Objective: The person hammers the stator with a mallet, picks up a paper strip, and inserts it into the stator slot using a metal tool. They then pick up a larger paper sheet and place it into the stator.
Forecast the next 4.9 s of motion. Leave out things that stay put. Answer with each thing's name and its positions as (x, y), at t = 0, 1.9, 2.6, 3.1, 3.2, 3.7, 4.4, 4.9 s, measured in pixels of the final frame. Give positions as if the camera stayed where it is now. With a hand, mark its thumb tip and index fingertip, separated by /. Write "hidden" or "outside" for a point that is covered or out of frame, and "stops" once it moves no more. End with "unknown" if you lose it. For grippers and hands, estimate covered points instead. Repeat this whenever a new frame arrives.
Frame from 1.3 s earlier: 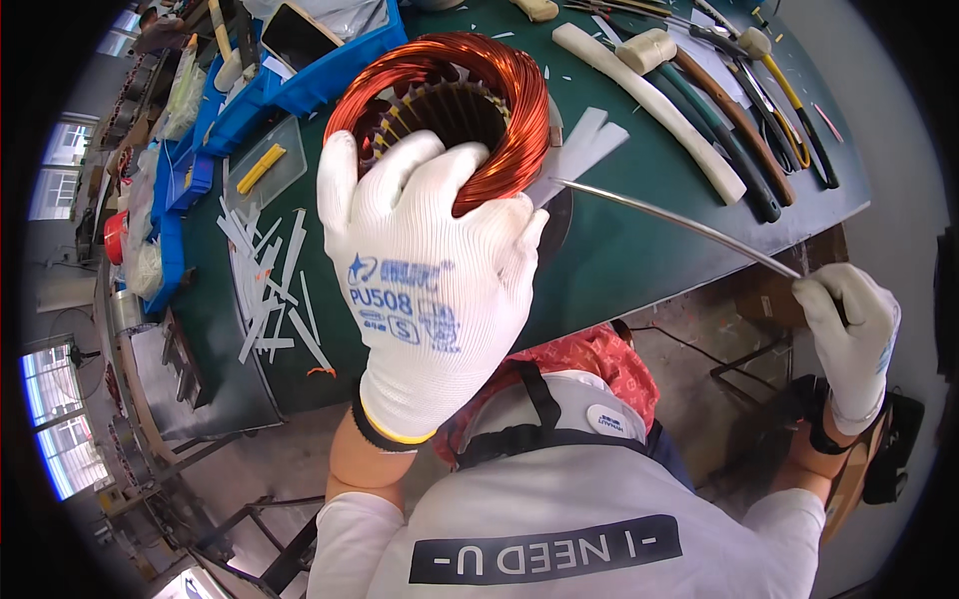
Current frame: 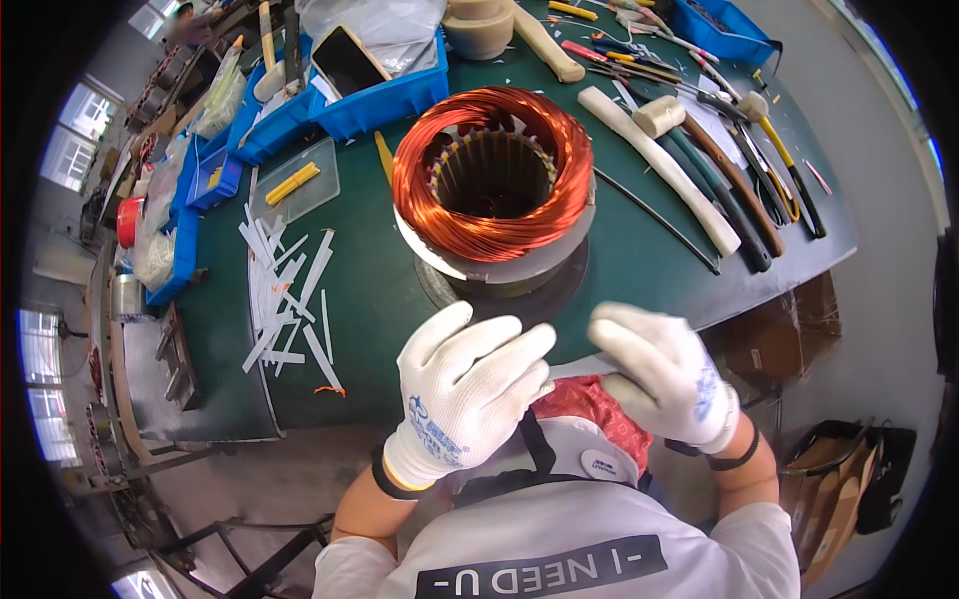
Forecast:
stator with copper windings: (493, 187) (487, 183) (495, 196) (506, 184) (473, 187) (493, 182) (499, 198) (505, 186)
white insulation paper sheet: (707, 127) (707, 127) (707, 127) (707, 127) (707, 127) (687, 60) (401, 265) (418, 275)
left hand: (544, 392)/(538, 374) (548, 263)/(492, 227) (564, 271)/(508, 245) (573, 273)/(516, 228) (542, 264)/(483, 234) (548, 256)/(501, 221) (370, 282)/(380, 261) (371, 289)/(358, 264)
right hand: (609, 383)/(597, 329) (843, 164)/(843, 136) (701, 105)/(708, 92) (729, 86)/(721, 80) (704, 65)/(705, 58) (752, 85)/(747, 82) (479, 249)/(483, 207) (473, 127)/(460, 94)

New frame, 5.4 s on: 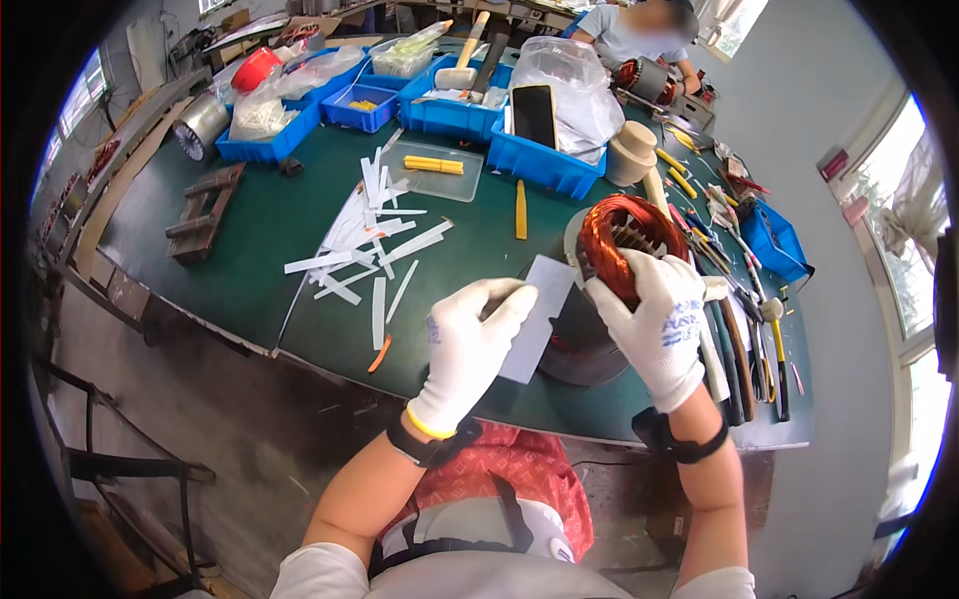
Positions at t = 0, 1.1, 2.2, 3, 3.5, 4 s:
white insulation paper sheet: (535, 317) (521, 262) (530, 238) (536, 242) (526, 226) (531, 208)
left hand: (527, 297)/(522, 289) (577, 220)/(567, 231) (608, 201)/(587, 210) (615, 203)/(599, 206) (602, 193)/(586, 203) (605, 185)/(588, 195)
right hand: (601, 288)/(620, 258) (676, 218)/(672, 196) (665, 267)/(642, 210) (668, 270)/(644, 214) (665, 253)/(644, 206) (664, 254)/(647, 211)

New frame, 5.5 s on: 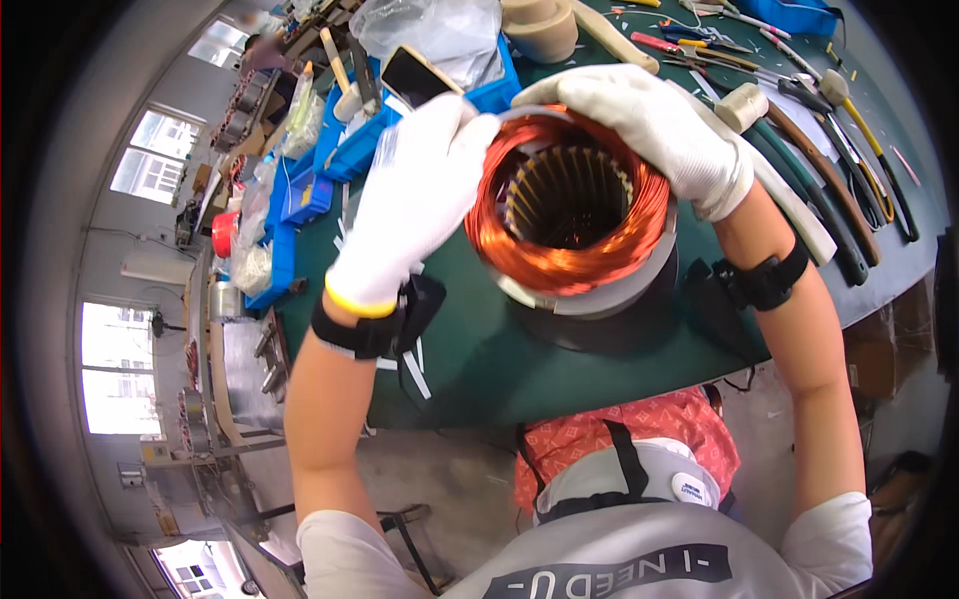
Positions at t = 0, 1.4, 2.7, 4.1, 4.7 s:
stator with copper windings: (569, 210) (574, 208) (579, 214) (600, 202) (599, 206)
white insulation paper sheet: (506, 117) (472, 160) hidden (544, 103) (548, 103)
flat pointed bamboo tool: (722, 58) (722, 58) (722, 58) (626, 5) (509, 1)
left hand: (489, 121)/(479, 139) (477, 100)/(476, 119) (549, 109)/(546, 87) (550, 157)/(528, 109) (549, 149)/(531, 99)
right hand: (574, 87)/(540, 108) (546, 64)/(535, 58) (620, 126)/(626, 103) (573, 35)/(576, 21) (503, 53)/(515, 41)

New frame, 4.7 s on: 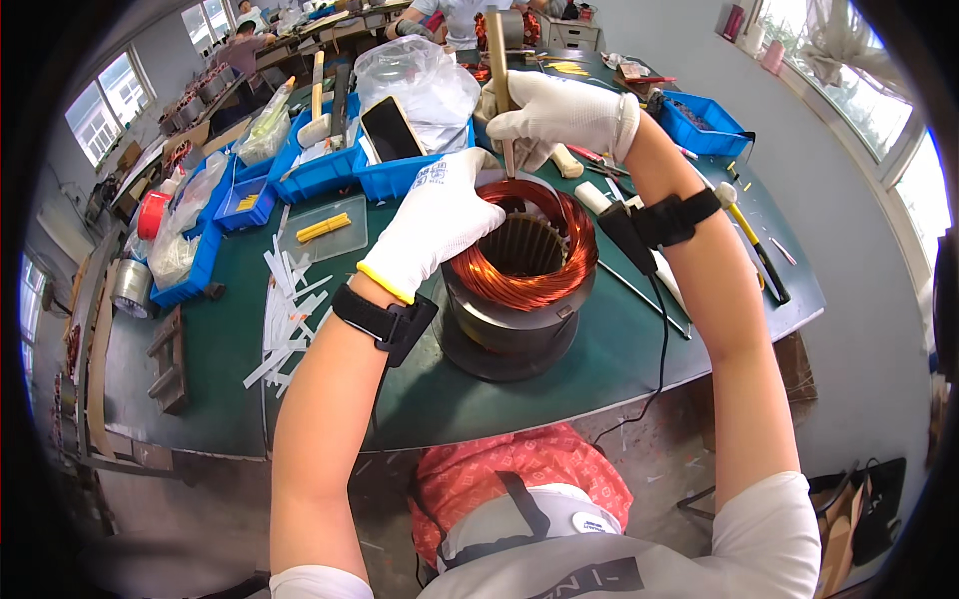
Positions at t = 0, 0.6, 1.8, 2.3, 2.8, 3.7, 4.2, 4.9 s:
white insulation paper sheet: (498, 175) (507, 171) (526, 177) (524, 176) (526, 177) (427, 247) (445, 219) (472, 180)
flat pointed bamboo tool: (501, 90) (512, 96) (605, 126) (610, 133) (559, 138) (470, 155) (465, 152) hidden
left hand: (490, 210)/(483, 170) (497, 205)/(496, 175) (501, 208)/(508, 178) (505, 206)/(508, 172) (506, 202)/(493, 182) (458, 170)/(477, 172) (474, 179)/(487, 178) (434, 221)/(429, 217)
right hand: (486, 127)/(492, 121) (510, 149)/(506, 139) (554, 158)/(561, 145) (545, 173)/(555, 155) (616, 107)/(605, 101) (483, 182)/(501, 168) (496, 176)/(491, 165) (503, 185)/(518, 179)

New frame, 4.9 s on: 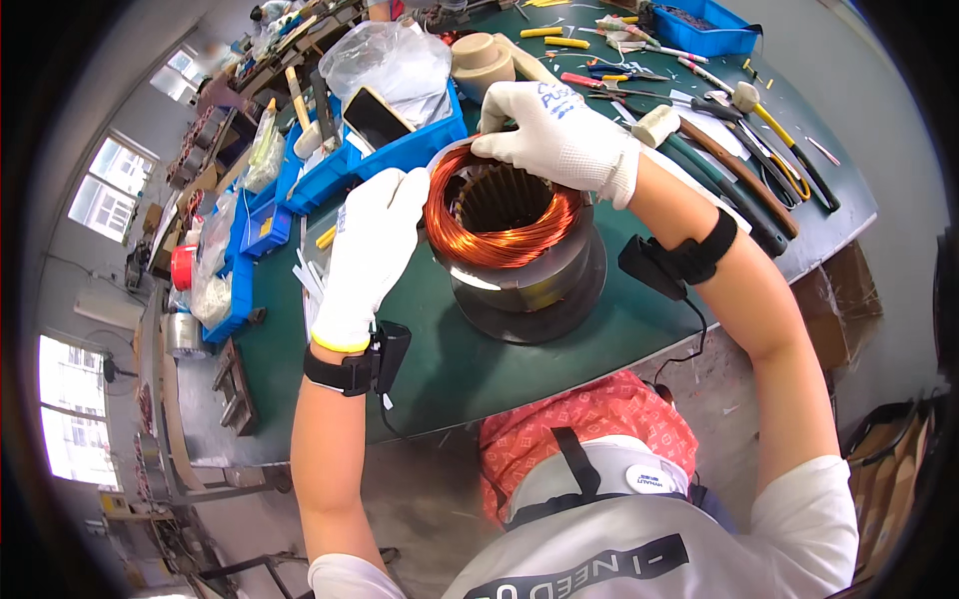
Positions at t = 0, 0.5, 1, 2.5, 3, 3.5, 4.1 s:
white insulation paper sheet: (444, 153) (416, 195) (447, 126) (460, 143) (464, 141) (473, 137) (466, 139)
flat pointed bamboo tool: hidden hidden hidden (610, 170) (598, 52) (543, 52) (466, 64)
left hand: (419, 204)/(415, 202) (411, 153)/(430, 155) (450, 139)/(456, 134) (466, 190)/(447, 168) (460, 179)/(449, 148) (464, 181)/(455, 148) (464, 175)/(456, 137)
right hand: (475, 149)/(491, 136) (461, 160)/(479, 147) (469, 145)/(482, 134) (534, 122)/(532, 115) (594, 79)/(589, 80) (516, 59)/(516, 61) (463, 80)/(470, 80)

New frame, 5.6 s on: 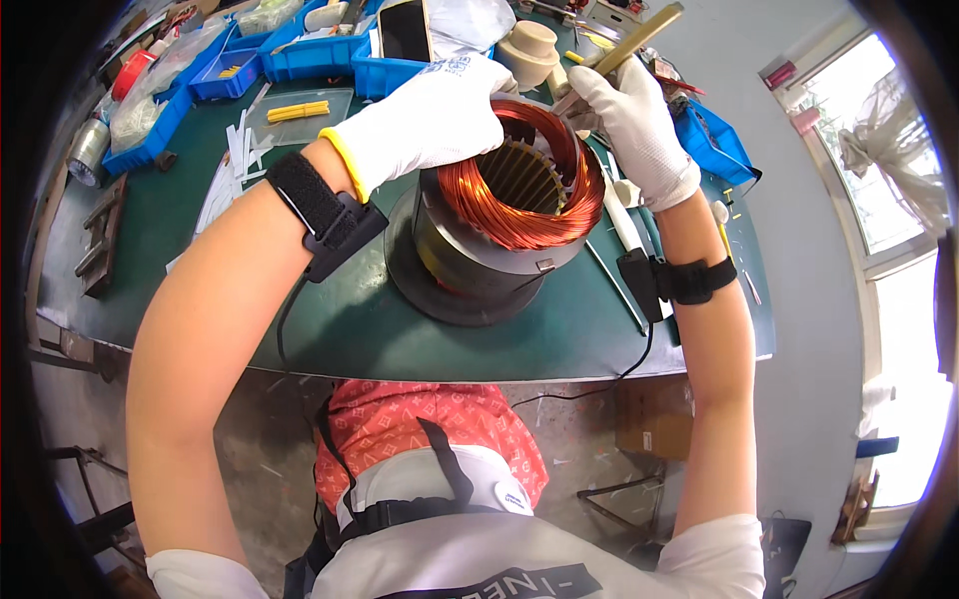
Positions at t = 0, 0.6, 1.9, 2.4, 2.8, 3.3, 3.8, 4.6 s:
stator with copper windings: (512, 192) (513, 196) (504, 191) (507, 195) (508, 191) (505, 195) (487, 189) (508, 191)
white insulation paper sheet: (524, 100) (540, 108) (540, 110) (537, 103) (520, 100) hidden hidden (484, 98)
flat pointed bamboo tool: (617, 57) (649, 90) (645, 53) (585, 70) (546, 61) (555, 59) (627, 202) (627, 202)
left hand: (486, 134)/(504, 86) (487, 129)/(509, 91) (493, 137)/(509, 105) (537, 99)/(508, 106) (507, 91)/(490, 98) (521, 92)/(530, 106) (516, 98)/(527, 115) (492, 133)/(470, 110)
right hand: (575, 75)/(572, 76) (598, 110)/(600, 97) (609, 81)/(610, 68) (554, 106)/(564, 109) (551, 111)/(565, 107) (537, 111)/(545, 102) (646, 195)/(646, 191) (693, 239)/(694, 229)

